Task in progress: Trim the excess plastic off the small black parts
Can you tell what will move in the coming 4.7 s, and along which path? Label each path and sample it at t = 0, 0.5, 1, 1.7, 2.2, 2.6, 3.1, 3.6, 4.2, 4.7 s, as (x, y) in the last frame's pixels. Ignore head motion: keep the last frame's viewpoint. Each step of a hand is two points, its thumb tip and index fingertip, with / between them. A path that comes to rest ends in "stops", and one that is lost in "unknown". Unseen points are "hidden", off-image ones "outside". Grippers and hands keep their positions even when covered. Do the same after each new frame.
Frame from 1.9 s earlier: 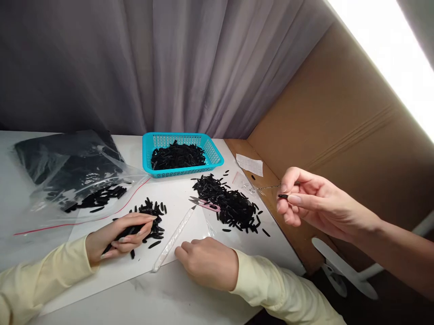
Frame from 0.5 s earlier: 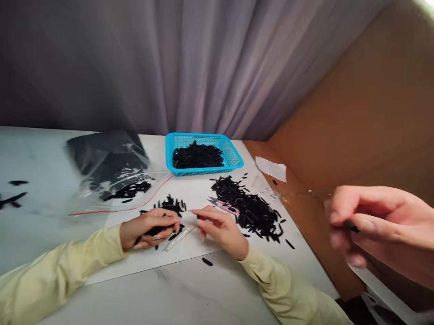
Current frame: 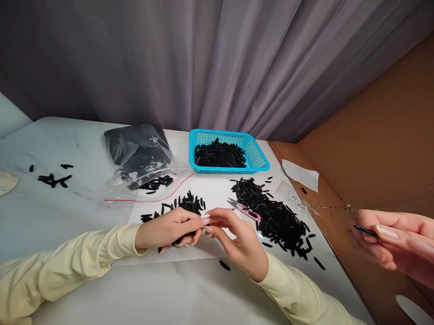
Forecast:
handful of small black parts: (184, 237) (183, 240) (185, 242) (184, 237) (183, 236) (182, 235) (182, 223) (179, 209) (176, 209) (174, 209)
small black plastic part: hidden (203, 229) (202, 237) (202, 228) (201, 228) (202, 225) (200, 213) (201, 193) (202, 197) (205, 196)
left hand: (209, 220)/(194, 242) (207, 228)/(190, 244) (213, 237)/(191, 248) (207, 220)/(190, 247) (204, 219)/(191, 244) (203, 219)/(191, 242) (199, 205)/(189, 231) (197, 186)/(186, 214) (200, 189)/(185, 218) (202, 188)/(189, 212)
right hand: (209, 227)/(205, 217) (201, 237)/(201, 238) (202, 244)/(204, 244) (207, 235)/(200, 234) (209, 228)/(204, 240) (208, 230)/(199, 234) (205, 219)/(197, 224) (206, 191)/(203, 208) (208, 196)/(204, 210) (214, 197)/(203, 201)

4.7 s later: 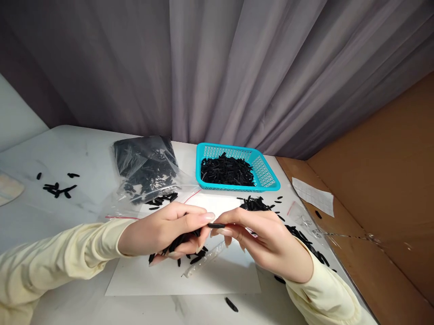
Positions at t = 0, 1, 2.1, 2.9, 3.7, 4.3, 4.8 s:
handful of small black parts: (182, 240) (182, 248) (185, 222) (184, 232) (180, 234) stops
small black plastic part: (216, 226) (217, 229) hidden (216, 204) (210, 216) (210, 220) (210, 221)
left hand: (214, 217)/(197, 245) (214, 219)/(197, 255) (210, 197)/(197, 218) (213, 206)/(194, 236) (209, 206)/(189, 237) (211, 206)/(188, 244) (213, 206)/(191, 242)
right hand: (226, 228)/(213, 231) (223, 234)/(213, 234) (212, 217)/(200, 208) (214, 207)/(218, 212) (217, 208)/(216, 243) (218, 221)/(210, 247) (218, 224)/(211, 246)

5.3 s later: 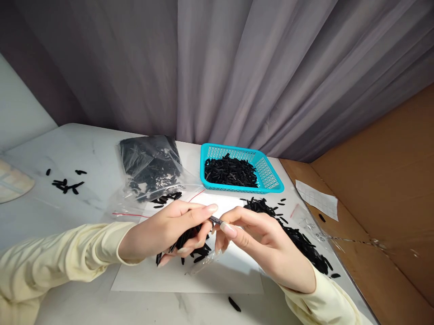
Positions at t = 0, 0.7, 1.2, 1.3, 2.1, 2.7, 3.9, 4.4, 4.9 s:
handful of small black parts: (186, 236) (190, 225) (188, 224) (189, 223) (187, 227) (186, 228) (187, 232) (184, 232) (187, 230)
small black plastic part: (216, 220) hidden hidden hidden (214, 210) (213, 212) (213, 216) (212, 216) (212, 211)
left hand: (217, 206)/(195, 241) (216, 192)/(210, 224) (215, 193)/(200, 227) (213, 192)/(198, 229) (214, 203)/(200, 232) (212, 203)/(195, 236) (212, 209)/(199, 244) (214, 209)/(202, 242) (211, 205)/(199, 232)
right hand: (225, 225)/(220, 243) (204, 234)/(197, 214) (208, 224)/(198, 216) (213, 220)/(199, 213) (219, 217)/(207, 215) (221, 218)/(206, 216) (224, 218)/(209, 220) (225, 219)/(211, 216) (231, 216)/(213, 215)

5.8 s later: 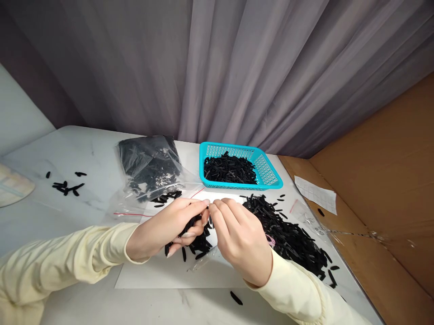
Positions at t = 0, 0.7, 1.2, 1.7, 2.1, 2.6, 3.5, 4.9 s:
handful of small black parts: (191, 224) (191, 222) (191, 221) (188, 219) (191, 222) (191, 225) (192, 224) (223, 193)
pink thread snips: (269, 239) (269, 239) (269, 239) (269, 239) (269, 239) hidden hidden (261, 233)
small black plastic part: (208, 207) (210, 207) (208, 207) (210, 210) (216, 214) (214, 213) (211, 213) hidden
left hand: (210, 202)/(201, 224) (210, 202)/(203, 222) (210, 201)/(204, 220) (208, 207)/(201, 212) (213, 209)/(201, 219) (215, 204)/(202, 227) (210, 209)/(204, 223) (242, 178)/(243, 200)
right hand: (215, 216)/(208, 211) (223, 207)/(210, 210) (220, 208)/(208, 213) (222, 204)/(211, 210) (235, 196)/(228, 207) (226, 214)/(214, 222) (226, 220)/(213, 222) (260, 230)/(254, 235)

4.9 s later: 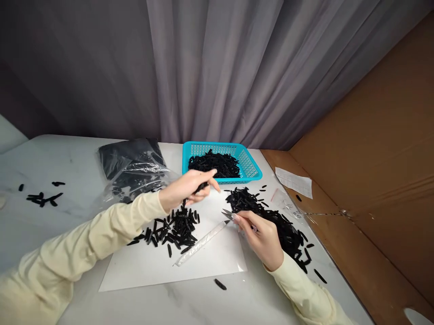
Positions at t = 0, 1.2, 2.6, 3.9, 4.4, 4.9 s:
handful of small black parts: (201, 187) (183, 225) (182, 218) (181, 220) stops
left hand: (217, 171)/(220, 192) (202, 207)/(210, 210) (196, 210)/(206, 202) (194, 210)/(205, 205) (193, 214)/(203, 203) (193, 214)/(202, 200)
right hand: (238, 218)/(234, 223) (200, 211)/(200, 215) (206, 208)/(199, 211) stops

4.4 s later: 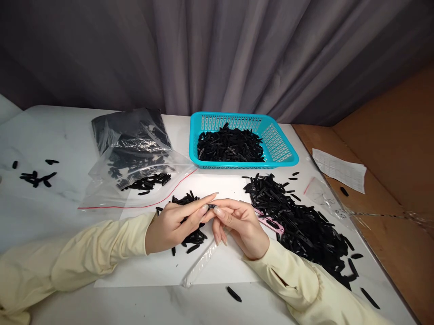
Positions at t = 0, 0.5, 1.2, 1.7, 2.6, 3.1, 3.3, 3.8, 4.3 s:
handful of small black parts: (186, 218) (187, 220) (187, 218) (187, 218) (187, 220) (187, 220) (186, 220) (186, 215) (179, 210)
left hand: (201, 210)/(215, 195) (201, 210)/(213, 190) (204, 209)/(215, 190) (202, 210)/(215, 191) (203, 214)/(217, 193) (202, 214)/(217, 193) (202, 214)/(217, 194) (200, 184)/(218, 194) (190, 171)/(200, 204)
right hand: (216, 210)/(207, 206) (218, 206)/(211, 209) (218, 206)/(215, 213) (217, 210)/(215, 206) (216, 210)/(213, 207) (214, 212)/(213, 204) (212, 213)/(212, 206) (241, 144)/(240, 133) (176, 199)/(172, 169)

